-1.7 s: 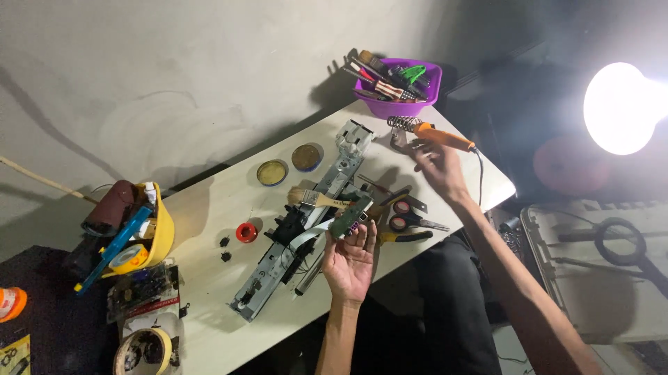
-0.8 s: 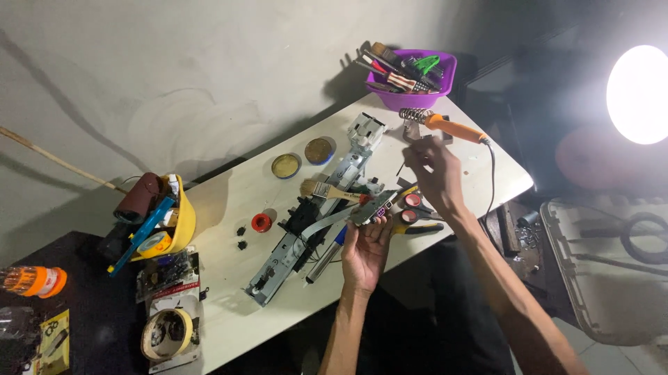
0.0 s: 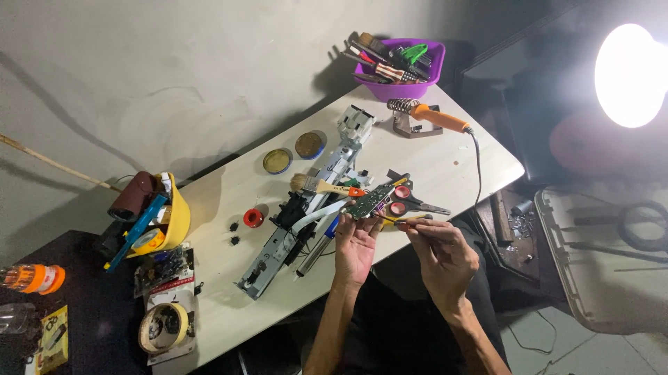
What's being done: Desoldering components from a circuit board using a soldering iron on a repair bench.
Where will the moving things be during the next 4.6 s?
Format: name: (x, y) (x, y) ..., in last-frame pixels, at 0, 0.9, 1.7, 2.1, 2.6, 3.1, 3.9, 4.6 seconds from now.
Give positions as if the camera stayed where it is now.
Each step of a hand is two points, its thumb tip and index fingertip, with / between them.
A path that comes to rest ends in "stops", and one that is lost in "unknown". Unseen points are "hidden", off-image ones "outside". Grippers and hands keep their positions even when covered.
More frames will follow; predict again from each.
green circuit board: (371, 201) (370, 204) (371, 205) (371, 204) (370, 200) (379, 206) (364, 188) (385, 184)
small orange and black screwdriver: (403, 224) (396, 232) (386, 236) (387, 237) (397, 234) (401, 244) (382, 227) (399, 219)
left hand: (351, 219)/(354, 201) (349, 219)/(355, 201) (343, 215)/(356, 201) (343, 215)/(356, 202) (350, 216)/(355, 195) (364, 225)/(361, 202) (357, 197)/(349, 190) (374, 185)/(373, 181)
right hand: (409, 233)/(420, 232) (396, 244)/(405, 244) (384, 246)/(393, 246) (386, 245)/(393, 246) (395, 247)/(400, 243) (399, 255)/(401, 244) (381, 232)/(381, 224) (395, 227)/(395, 217)

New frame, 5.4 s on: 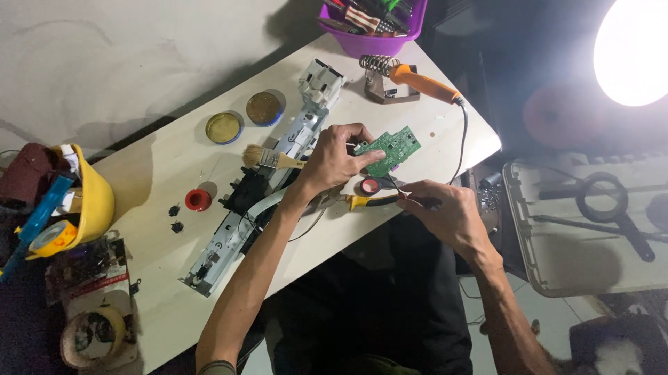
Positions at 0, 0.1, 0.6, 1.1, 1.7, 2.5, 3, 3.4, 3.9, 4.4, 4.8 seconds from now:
green circuit board: (389, 151) (389, 151) (389, 150) (394, 152) (398, 157) (392, 143) (390, 131) (396, 141) (398, 144) (392, 161) (338, 252)
small orange and black screwdriver: (403, 194) (402, 193) (402, 197) (404, 195) (405, 199) (399, 189) (398, 181) (404, 184) (403, 190) (405, 205) (385, 265)
left hand: (382, 152)/(376, 144) (381, 152)/(374, 145) (382, 151)/(373, 146) (388, 152)/(381, 143) (390, 156)/(385, 146) (383, 149)/(381, 140) (381, 131)/(375, 126) (392, 146)/(387, 136) (390, 144)/(384, 137) (390, 170)/(380, 161) (345, 265)/(306, 263)
right hand: (401, 205)/(399, 189) (402, 206)/(403, 191) (400, 210)/(406, 200) (400, 201)/(402, 189) (402, 205)/(405, 195) (397, 196)/(398, 187) (393, 187)/(396, 177) (399, 192)/(400, 182) (399, 197)/(402, 188) (399, 215)/(402, 205) (381, 271)/(381, 262)

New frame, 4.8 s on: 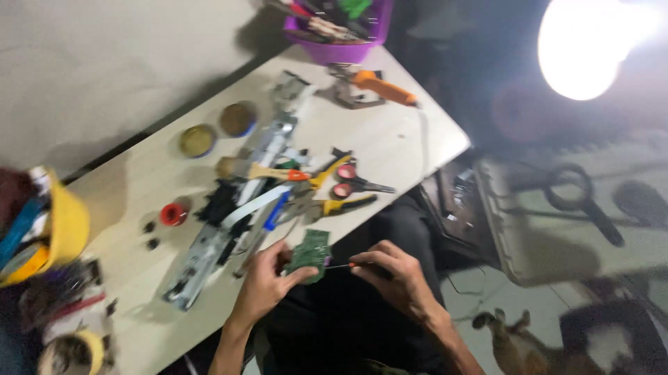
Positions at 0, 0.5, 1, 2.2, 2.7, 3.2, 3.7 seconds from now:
green circuit board: (310, 255) (322, 272) (281, 276) (206, 331) (210, 326) (211, 322) (215, 302)
small orange and black screwdriver: (357, 265) (371, 281) (341, 270) (258, 312) (263, 303) (267, 302) (272, 282)
long metal chassis with ribbon cable: (232, 206) (232, 206) (232, 206) (232, 206) (234, 207) (215, 226) (213, 220)
wooden paintbrush with orange tip: (259, 171) (259, 171) (259, 171) (259, 171) (257, 172) (237, 190) (242, 192)
left hand: (318, 267)/(279, 268) (333, 286)/(315, 268) (308, 289)/(304, 277) (231, 331)/(227, 324) (235, 326)/(226, 306) (235, 319)/(228, 307) (243, 302)/(232, 285)
right hand: (353, 271)/(352, 261) (370, 288)/(366, 277) (341, 281)/(334, 266) (271, 268)/(268, 254) (229, 235)/(228, 217) (225, 257)/(215, 234) (345, 238)/(338, 232)

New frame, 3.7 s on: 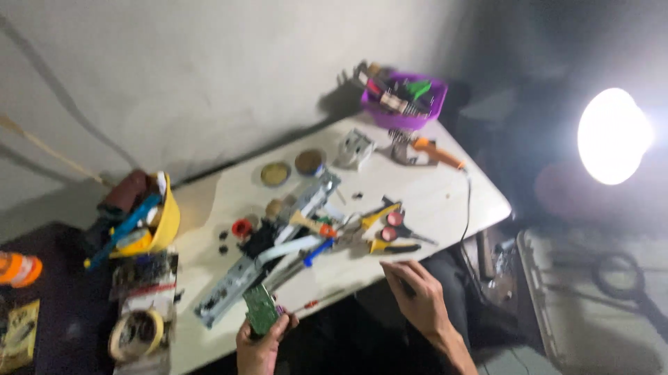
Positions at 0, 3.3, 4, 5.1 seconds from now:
green circuit board: (261, 309) (249, 267) (177, 265) (169, 304)
small orange and black screwdriver: (311, 304) (292, 261) (231, 239) (223, 274)
left hand: (284, 315)/(277, 299) (276, 277)/(270, 276) (210, 264)/(180, 265) (209, 291)/(192, 288)
right hand: (386, 273)/(381, 265) (501, 294)/(497, 280) (376, 254)/(374, 237) (319, 209)/(295, 194)

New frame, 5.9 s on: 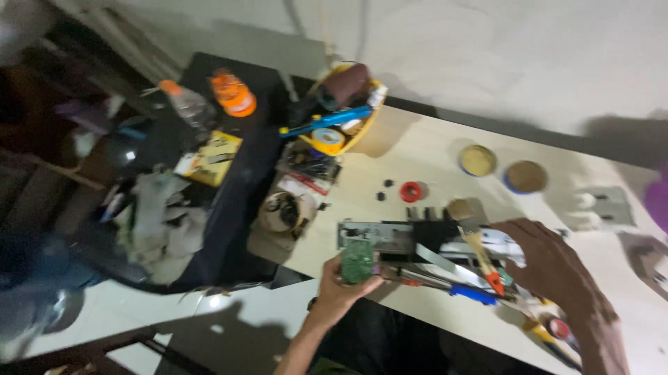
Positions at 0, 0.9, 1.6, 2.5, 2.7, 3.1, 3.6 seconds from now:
green circuit board: (357, 261) (370, 266) (344, 227) (354, 217) (356, 210) (350, 206) (352, 212)
small orange and black screwdriver: (410, 282) (425, 286) (398, 236) (405, 224) (407, 216) (395, 210) (400, 221)
long metal chassis with ribbon cable: (431, 241) (446, 231) (453, 233) (449, 221) (450, 209) (452, 204) (448, 232)
wooden paintbrush with orange tip: (476, 243) (481, 233) (475, 237) (462, 219) (466, 209) (463, 203) (456, 228)
left hand: (379, 279)/(376, 259) (389, 286)/(388, 260) (369, 239)/(355, 223) (378, 227)/(351, 222) (379, 226)/(367, 219) (370, 218)/(354, 210) (377, 235)/(367, 216)
right hand: (511, 259)/(491, 225) (518, 256)/(504, 218) (528, 295)/(525, 277) (557, 224)/(554, 225) (566, 213)/(556, 226) (577, 192)/(573, 203) (559, 244)/(557, 245)

